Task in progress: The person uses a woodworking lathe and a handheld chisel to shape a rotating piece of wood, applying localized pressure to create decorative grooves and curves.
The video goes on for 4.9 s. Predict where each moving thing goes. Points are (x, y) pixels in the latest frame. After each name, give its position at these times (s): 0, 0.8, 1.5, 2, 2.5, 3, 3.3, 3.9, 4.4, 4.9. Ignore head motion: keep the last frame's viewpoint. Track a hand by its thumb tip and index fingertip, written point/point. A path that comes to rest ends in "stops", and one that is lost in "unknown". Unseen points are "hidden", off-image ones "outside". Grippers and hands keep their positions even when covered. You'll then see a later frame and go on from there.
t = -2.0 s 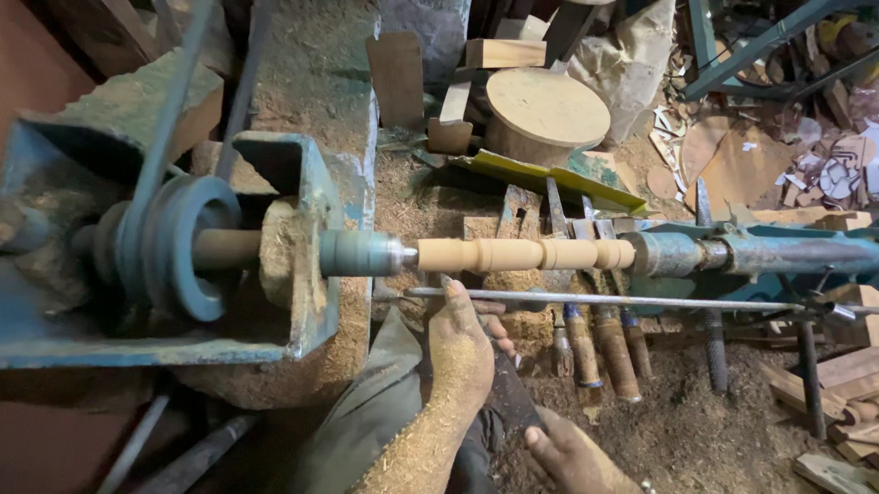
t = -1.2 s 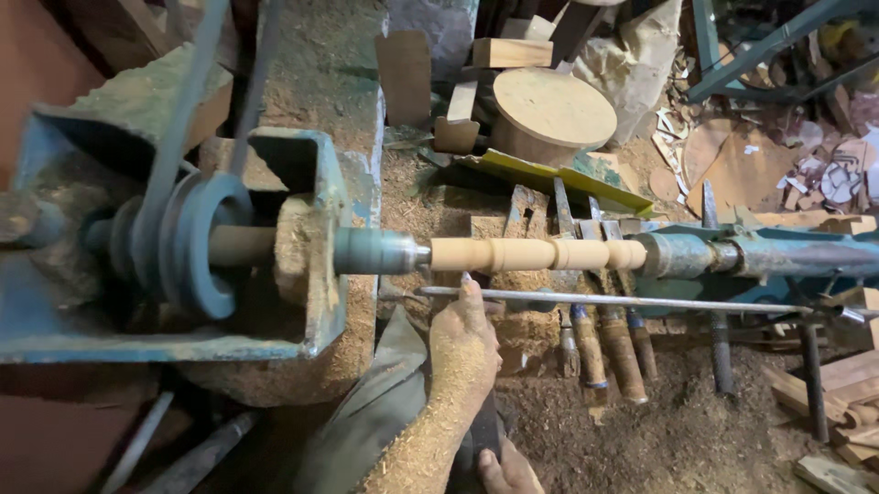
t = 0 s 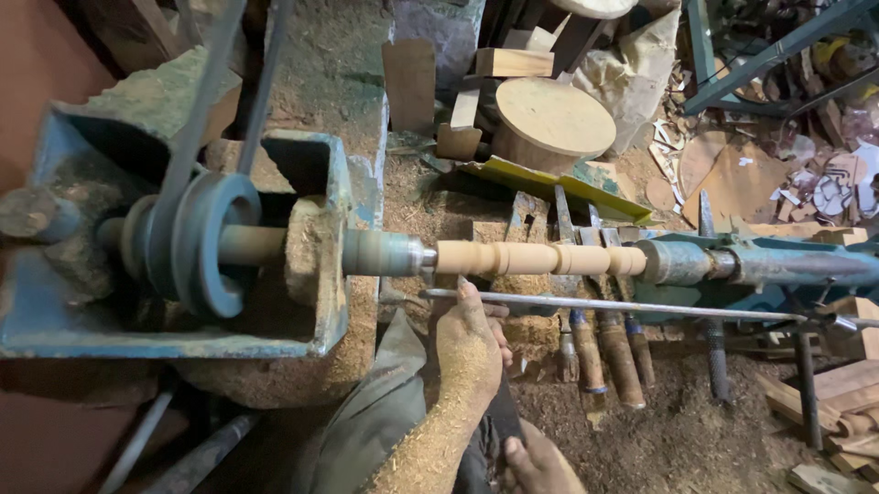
flat dark steel chisel: (501, 398) (508, 393) (483, 407) (500, 402) (496, 404) (501, 404) (503, 402) (500, 398) (507, 392) (508, 387)
right hand: (513, 440)/(504, 424) (522, 435)/(506, 422) (480, 456)/(483, 420) (506, 442)/(495, 424) (498, 448)/(491, 426) (505, 447)/(493, 425) (512, 435)/(496, 425) (509, 434)/(496, 421) (518, 431)/(503, 419) (528, 429)/(510, 417)

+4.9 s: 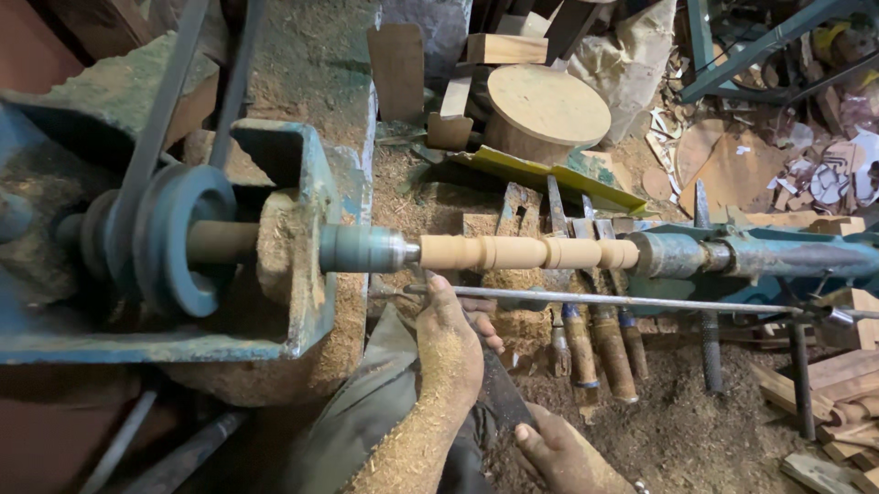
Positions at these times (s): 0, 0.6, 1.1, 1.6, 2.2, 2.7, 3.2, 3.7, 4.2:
flat dark steel chisel: (496, 384) (491, 378) (471, 410) (480, 389) (475, 391) (463, 408) (481, 402) (487, 393) (482, 386)
left hand: (432, 278)/(484, 306) (422, 280)/(485, 310) (456, 282)/(491, 320) (428, 276)/(477, 314) (425, 277)/(469, 316) (450, 276)/(480, 318) (446, 277)/(484, 316) (437, 273)/(481, 313) (419, 275)/(470, 311)
right hand: (517, 426)/(499, 414) (515, 422)/(498, 408) (472, 450)/(474, 421) (491, 429)/(480, 406) (490, 433)/(480, 419) (463, 453)/(460, 424) (491, 438)/(481, 420) (496, 430)/(486, 410) (497, 419)/(487, 406)

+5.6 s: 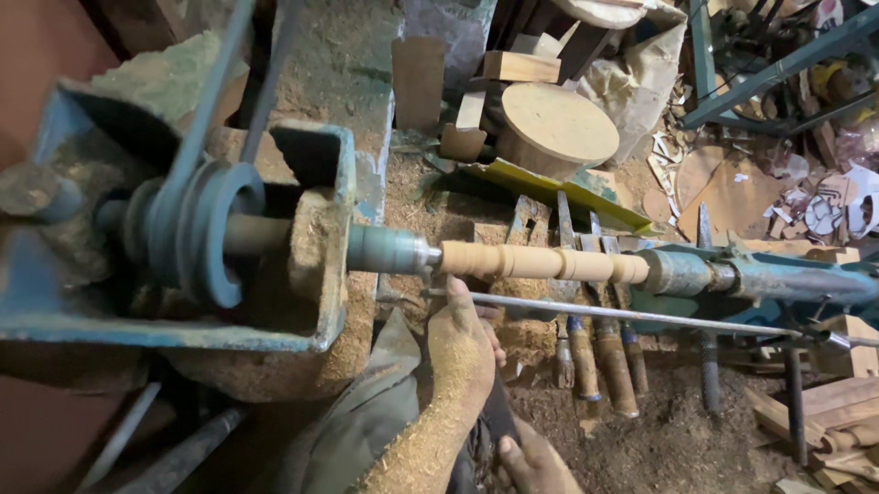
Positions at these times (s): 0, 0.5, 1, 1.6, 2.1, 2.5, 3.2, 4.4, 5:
flat dark steel chisel: (496, 397) (500, 395) (510, 383) (532, 355) stops
left hand: (452, 282)/(494, 321) (456, 280)/(497, 322) (460, 282)/(505, 317) (472, 281)/(519, 312) (466, 281)/(522, 313) (470, 281)/(530, 313) (463, 289)/(528, 324) (461, 279)/(525, 316) (468, 285)/(526, 318)
right hand: (507, 440)/(497, 413) (507, 433)/(493, 416) (524, 426)/(509, 423) (564, 401)/(552, 415) (571, 401)/(564, 416) (576, 395)/(562, 385) (572, 398)/(568, 402) stops

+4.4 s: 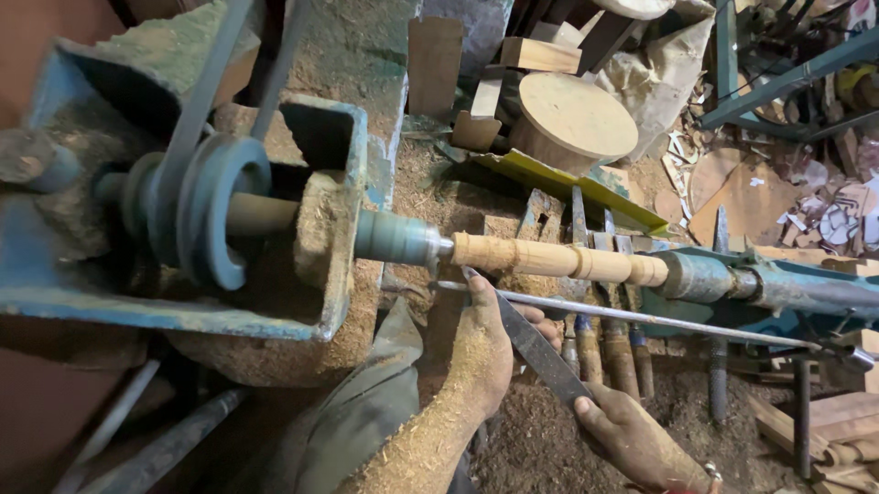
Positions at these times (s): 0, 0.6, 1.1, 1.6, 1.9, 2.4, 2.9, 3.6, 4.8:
left hand: (470, 278)/(535, 318) (476, 284)/(536, 320) (470, 282)/(531, 317) (469, 282)/(530, 319) (458, 280)/(517, 315) (471, 279)/(530, 318) (461, 283)/(521, 318) stops
right hand: (578, 403)/(572, 414) (582, 402)/(574, 413) (575, 396)/(570, 405) (574, 404)/(568, 412) (560, 400)/(554, 403) (575, 407)/(569, 403) (563, 411)/(552, 411) (564, 410)/(553, 409) (555, 416)/(537, 415)

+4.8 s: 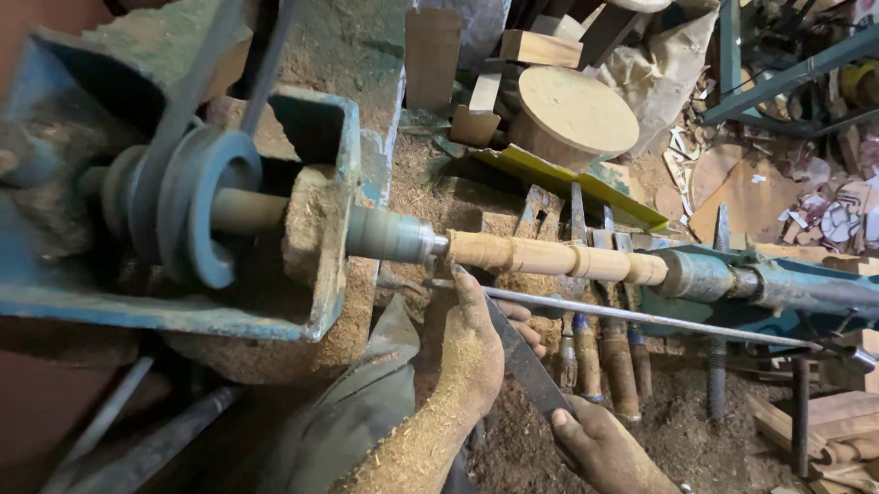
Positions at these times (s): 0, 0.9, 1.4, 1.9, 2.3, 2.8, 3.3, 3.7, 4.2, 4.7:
flat dark steel chisel: (525, 365) (523, 364) (523, 370) (518, 367) (551, 366) (557, 359) (557, 360) (551, 361) (559, 356) (560, 357)
left hand: (458, 276)/(520, 318) (457, 278)/(518, 318) (456, 280)/(516, 316) (447, 274)/(511, 315) (503, 288)/(549, 326) (505, 283)/(553, 325) (510, 288)/(547, 336) (510, 287)/(539, 331) (515, 284)/(525, 334) (517, 289)/(516, 333)
right hand: (552, 416)/(535, 413) (555, 413)/(538, 398) (551, 416)/(537, 412) (545, 413)/(532, 405) (583, 417)/(569, 410) (591, 409)/(580, 416) (592, 410)/(581, 412) (590, 411)/(579, 418) (591, 400)/(581, 400) (595, 400)/(586, 406)

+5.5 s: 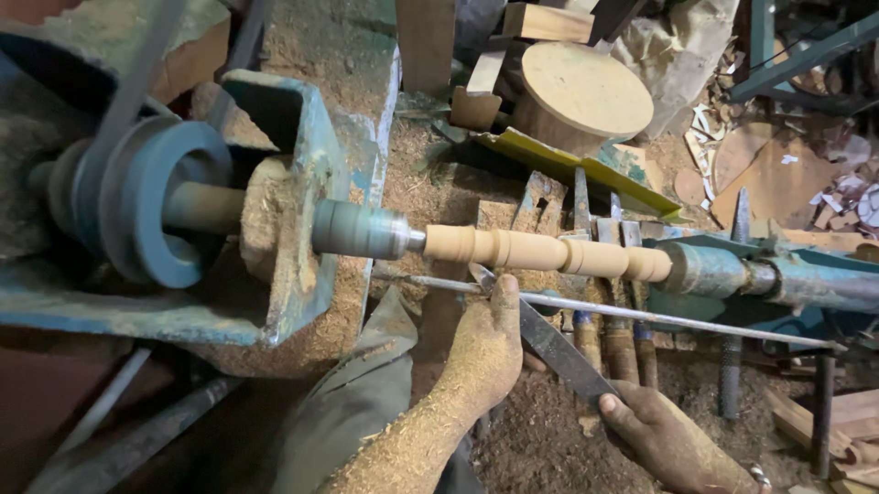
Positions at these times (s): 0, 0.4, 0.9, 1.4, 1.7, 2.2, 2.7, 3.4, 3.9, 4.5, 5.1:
flat dark steel chisel: (558, 351) (560, 355) (554, 351) (553, 353) (555, 346) (539, 378) (535, 371) (528, 374) (509, 398) (490, 396) (506, 401)
left hand: (511, 281)/(543, 316) (510, 286)/(537, 327) (504, 279)/(522, 338) (503, 282)/(524, 336) (508, 281)/(529, 341) (498, 288)/(540, 324) (486, 285)/(534, 319) (470, 280)/(524, 315) (476, 285)/(516, 320) (487, 284)/(506, 313) (475, 280)/(511, 318)
right hand: (601, 397)/(593, 412) (606, 398)/(595, 410) (598, 393)/(592, 412) (601, 403)/(600, 421) (607, 389)/(602, 403) (570, 427)/(553, 423) (563, 415)/(550, 407) (561, 420)/(549, 420) (515, 440)/(506, 433) (487, 440)/(481, 430) (500, 442)/(493, 436)

